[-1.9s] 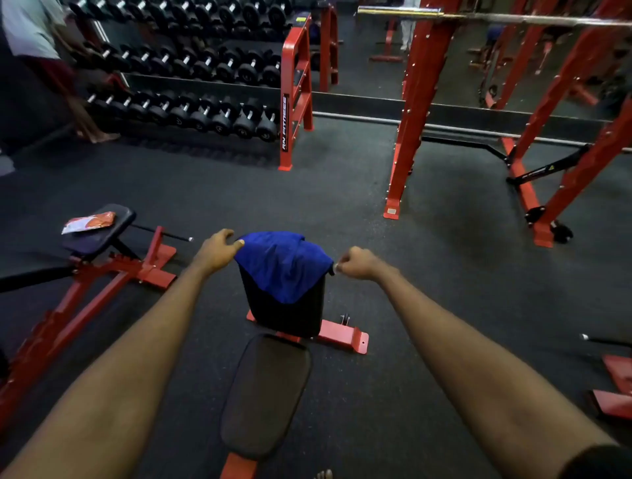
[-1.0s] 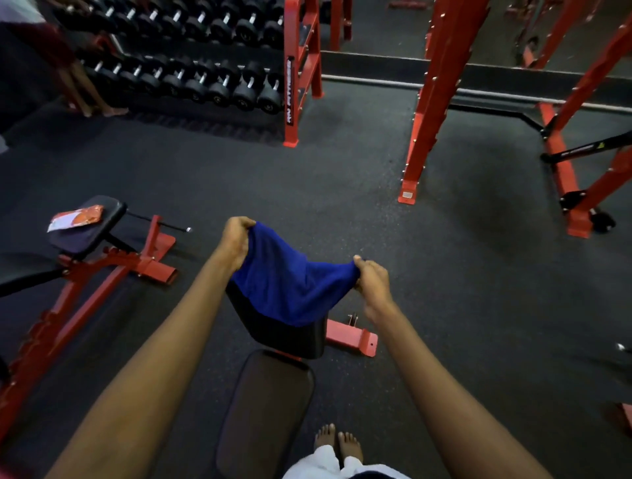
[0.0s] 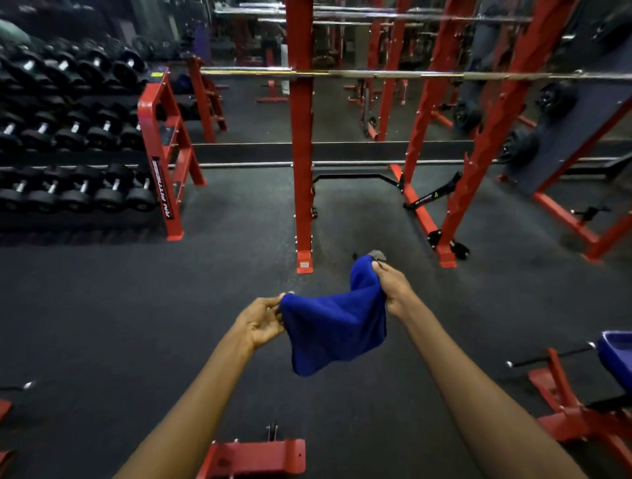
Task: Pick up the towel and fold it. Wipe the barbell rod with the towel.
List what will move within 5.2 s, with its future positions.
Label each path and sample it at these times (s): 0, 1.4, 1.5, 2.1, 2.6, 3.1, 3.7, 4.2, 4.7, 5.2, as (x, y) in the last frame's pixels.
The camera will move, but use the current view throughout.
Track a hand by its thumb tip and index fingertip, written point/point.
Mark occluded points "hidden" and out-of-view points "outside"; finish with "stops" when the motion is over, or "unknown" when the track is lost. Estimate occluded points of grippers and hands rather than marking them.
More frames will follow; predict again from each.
blue towel: (334, 324) (308, 136) (305, 123) (279, 92) (260, 91) (246, 93) (265, 49) (257, 64) (241, 67) (227, 72)
left hand: (288, 294)/(294, 291) (275, 123)/(273, 123) (277, 114)/(276, 118) (279, 88)/(276, 77) (255, 105)/(255, 102) (242, 94)/(236, 81) (221, 68)/(221, 60) (210, 63)/(209, 74) (204, 65)/(211, 72) (201, 67)/(209, 69)
right hand: (371, 260)/(362, 264) (332, 120)/(335, 120) (327, 111)/(330, 114) (280, 84)/(280, 73) (270, 84)/(266, 74) (250, 101)/(251, 88) (267, 65)/(268, 47) (255, 65)/(265, 53) (240, 70)/(249, 56) (227, 71)/(235, 62)

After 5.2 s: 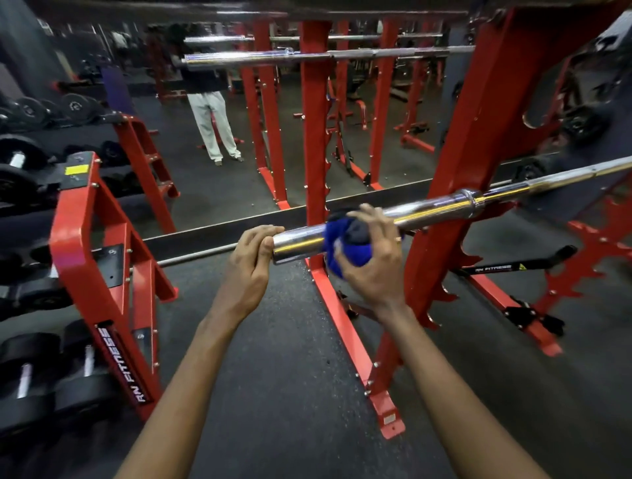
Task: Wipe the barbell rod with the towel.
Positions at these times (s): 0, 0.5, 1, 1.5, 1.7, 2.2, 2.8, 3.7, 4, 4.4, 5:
blue towel: (349, 243) (302, 266) (334, 271) (383, 231) (374, 238) (417, 227) (427, 236) (388, 231) (432, 222) (329, 243) (461, 230)
left hand: (269, 238)/(282, 231) (270, 225)/(295, 228) (294, 231)/(304, 226) (308, 254)/(303, 224) (324, 251)/(313, 224) (372, 227)/(345, 225) (359, 217)/(339, 229) (313, 220)/(300, 242) (309, 219)/(300, 240) (282, 227)/(290, 231) (408, 218)/(379, 220)
right hand: (342, 236)/(360, 210) (308, 256)/(335, 246) (343, 252)/(334, 247) (381, 204)/(401, 187) (347, 214)/(360, 200) (418, 206)/(441, 192) (457, 225)/(445, 209) (359, 220)/(370, 205) (426, 194)/(439, 191) (310, 244)/(323, 219) (474, 207)/(470, 185)

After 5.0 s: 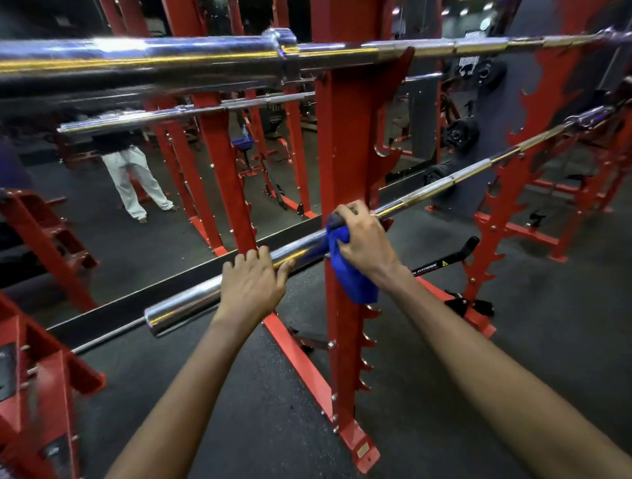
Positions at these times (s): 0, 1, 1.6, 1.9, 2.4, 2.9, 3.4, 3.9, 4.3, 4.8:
blue towel: (347, 257) (395, 222) (412, 212) (416, 206) (410, 217) (447, 198) (447, 189) (443, 191) (445, 190) (436, 202)
left hand: (291, 257)/(269, 263) (364, 220)/(330, 234) (373, 232)/(369, 212) (384, 235)/(374, 209) (410, 203)/(392, 198) (422, 201)/(391, 205) (422, 192)/(401, 205) (414, 193)/(406, 201) (420, 186)/(406, 200) (437, 183)/(421, 188)
right hand: (352, 233)/(343, 215) (397, 218)/(390, 200) (417, 203)/(416, 188) (410, 215)/(416, 189) (424, 205)/(418, 197) (437, 196)/(441, 182) (441, 184)/(441, 169) (433, 189)/(432, 172) (436, 184)/(437, 172) (455, 181)/(452, 186)

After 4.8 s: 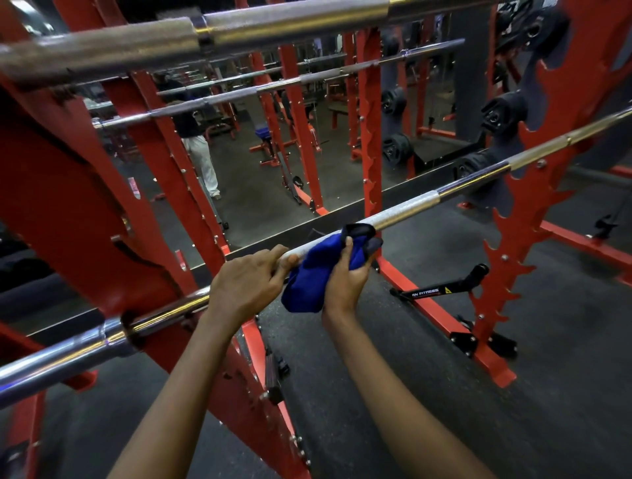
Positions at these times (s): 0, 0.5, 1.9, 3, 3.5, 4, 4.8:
blue towel: (324, 267) (374, 244) (387, 235) (455, 193) (467, 184) (480, 182) (487, 177)
left hand: (292, 253)/(288, 251) (288, 264)/(290, 237) (321, 261)/(314, 231) (384, 221)/(366, 211) (415, 206)/(396, 206) (415, 204)/(396, 207) (435, 198)/(419, 193)
right hand: (349, 239)/(360, 238) (344, 237)/(365, 211) (401, 208)/(405, 211) (442, 179)/(464, 164) (470, 167)/(501, 158) (492, 167)/(497, 171) (482, 165)/(504, 149)

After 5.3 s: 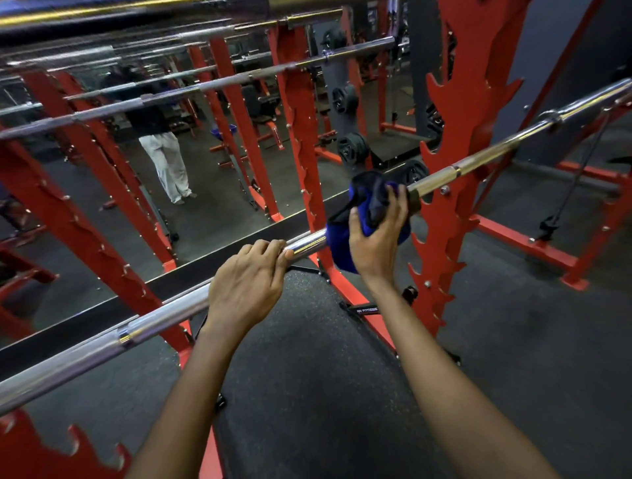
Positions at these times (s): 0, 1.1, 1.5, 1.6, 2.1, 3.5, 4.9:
blue towel: (363, 221) (392, 208) (425, 191) (414, 195) (418, 203) (452, 179) (509, 158)
left hand: (286, 251)/(279, 248) (303, 247)/(293, 237) (318, 245)/(321, 215) (329, 244)/(339, 208) (371, 214)/(362, 193) (405, 193)/(390, 191) (478, 161)/(464, 152)
right hand: (353, 212)/(386, 193) (376, 201)/(402, 176) (420, 183)/(443, 164) (413, 183)/(448, 166) (429, 190)/(418, 187) (462, 167)/(459, 165) (509, 140)/(512, 127)

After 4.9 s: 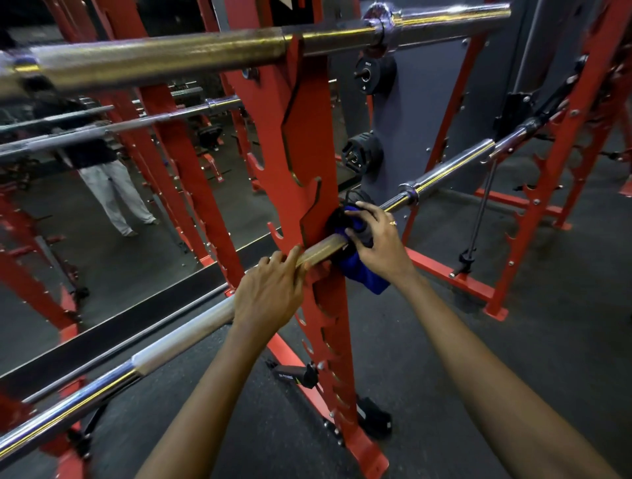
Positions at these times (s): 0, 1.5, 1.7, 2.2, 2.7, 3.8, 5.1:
blue towel: (355, 247) (379, 237) (418, 215) (416, 194) (435, 180) (432, 203) (466, 168)
left hand: (304, 265)/(296, 247) (353, 249)/(347, 220) (364, 245)/(352, 216) (390, 216)/(373, 202) (398, 208)/(377, 199) (421, 184)/(408, 173) (437, 177)/(421, 165)
right hand: (352, 228)/(355, 210) (395, 211)/(386, 214) (421, 196)/(431, 189) (412, 170)/(420, 170) (426, 162)/(431, 163) (451, 179)/(430, 183) (455, 157)/(456, 148)

